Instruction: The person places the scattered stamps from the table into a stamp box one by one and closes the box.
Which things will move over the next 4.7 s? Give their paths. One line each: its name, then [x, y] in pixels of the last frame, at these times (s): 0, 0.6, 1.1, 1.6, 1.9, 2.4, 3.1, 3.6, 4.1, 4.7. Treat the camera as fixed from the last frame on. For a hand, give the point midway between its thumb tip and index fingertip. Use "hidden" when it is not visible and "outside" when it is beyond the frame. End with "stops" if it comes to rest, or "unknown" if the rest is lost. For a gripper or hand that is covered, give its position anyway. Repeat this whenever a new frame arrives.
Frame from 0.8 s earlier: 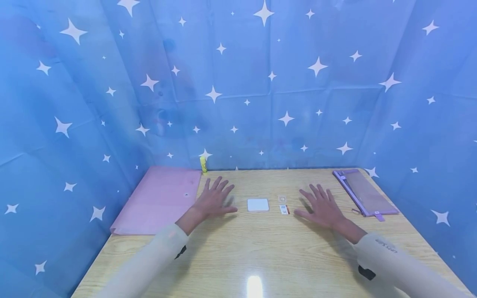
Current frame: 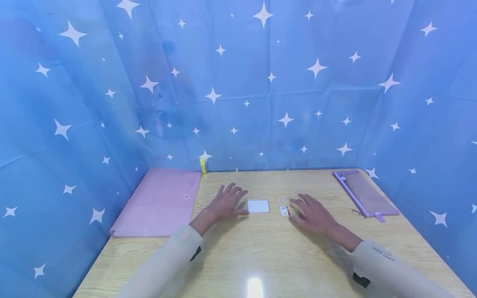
right hand: [298, 209] [294, 210] [292, 212] stops

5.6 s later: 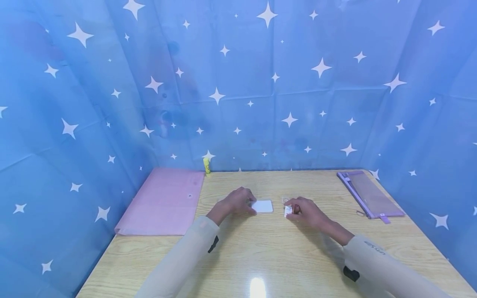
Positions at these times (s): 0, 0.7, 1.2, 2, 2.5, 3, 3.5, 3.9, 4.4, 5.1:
white stamp with red edge: [288, 211] [289, 213] [287, 212] [277, 202] [268, 199] [264, 200] [261, 203] [258, 205] stops
right hand: [293, 211] [293, 211] [293, 208] [284, 199] [277, 196] [274, 198] [271, 202] [269, 204] stops

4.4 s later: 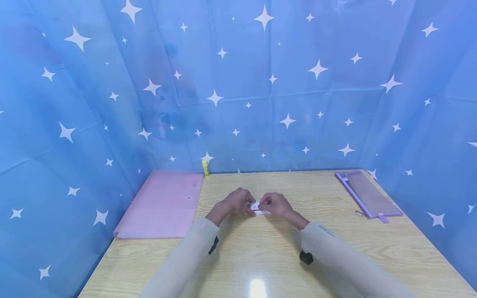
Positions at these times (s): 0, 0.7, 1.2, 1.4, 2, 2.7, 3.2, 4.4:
right hand: [266, 207] [265, 206] [266, 207] [266, 205] [267, 206] [267, 206] [269, 202] [290, 199]

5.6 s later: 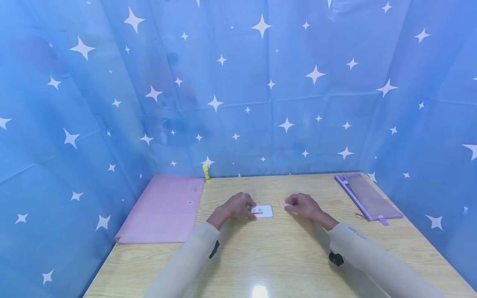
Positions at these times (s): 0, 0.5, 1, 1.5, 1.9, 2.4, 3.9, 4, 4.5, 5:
small beige stamp: [285, 204] [286, 205] [286, 206] [285, 205] [286, 205] [283, 203] [267, 209] stops
right hand: [292, 206] [292, 206] [292, 207] [292, 205] [294, 203] [291, 201] [276, 208] stops

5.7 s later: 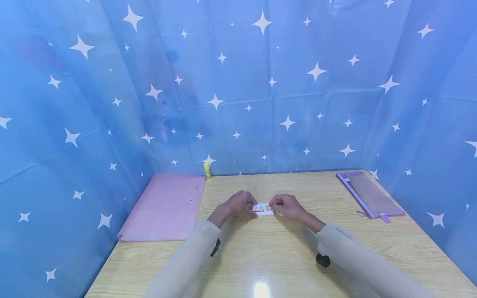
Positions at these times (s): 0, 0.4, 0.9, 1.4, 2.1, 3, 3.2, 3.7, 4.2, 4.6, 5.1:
clear plastic box lid: hidden hidden hidden hidden [232, 205] [228, 207] [228, 207] [230, 207] [243, 204] [254, 205] [261, 208]
left hand: [262, 210] [263, 211] [263, 211] [260, 204] [241, 202] [228, 207] [228, 208] [232, 207] [243, 206] [253, 207] [261, 209]
right hand: [277, 206] [277, 206] [278, 205] [276, 200] [254, 200] [240, 207] [240, 207] [243, 207] [255, 204] [265, 206] [274, 208]

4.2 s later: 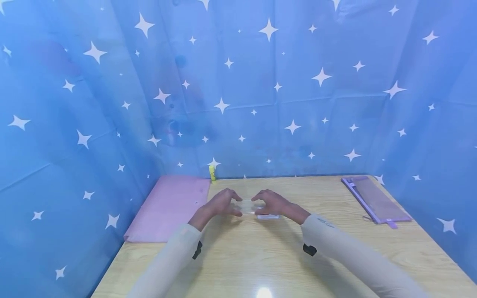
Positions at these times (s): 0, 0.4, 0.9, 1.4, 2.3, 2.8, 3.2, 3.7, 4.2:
clear plastic box lid: [248, 207] [258, 208] [266, 211] stops
left hand: [248, 208] [257, 209] [266, 212] stops
right hand: [260, 207] [269, 209] [278, 211] [280, 213] stops

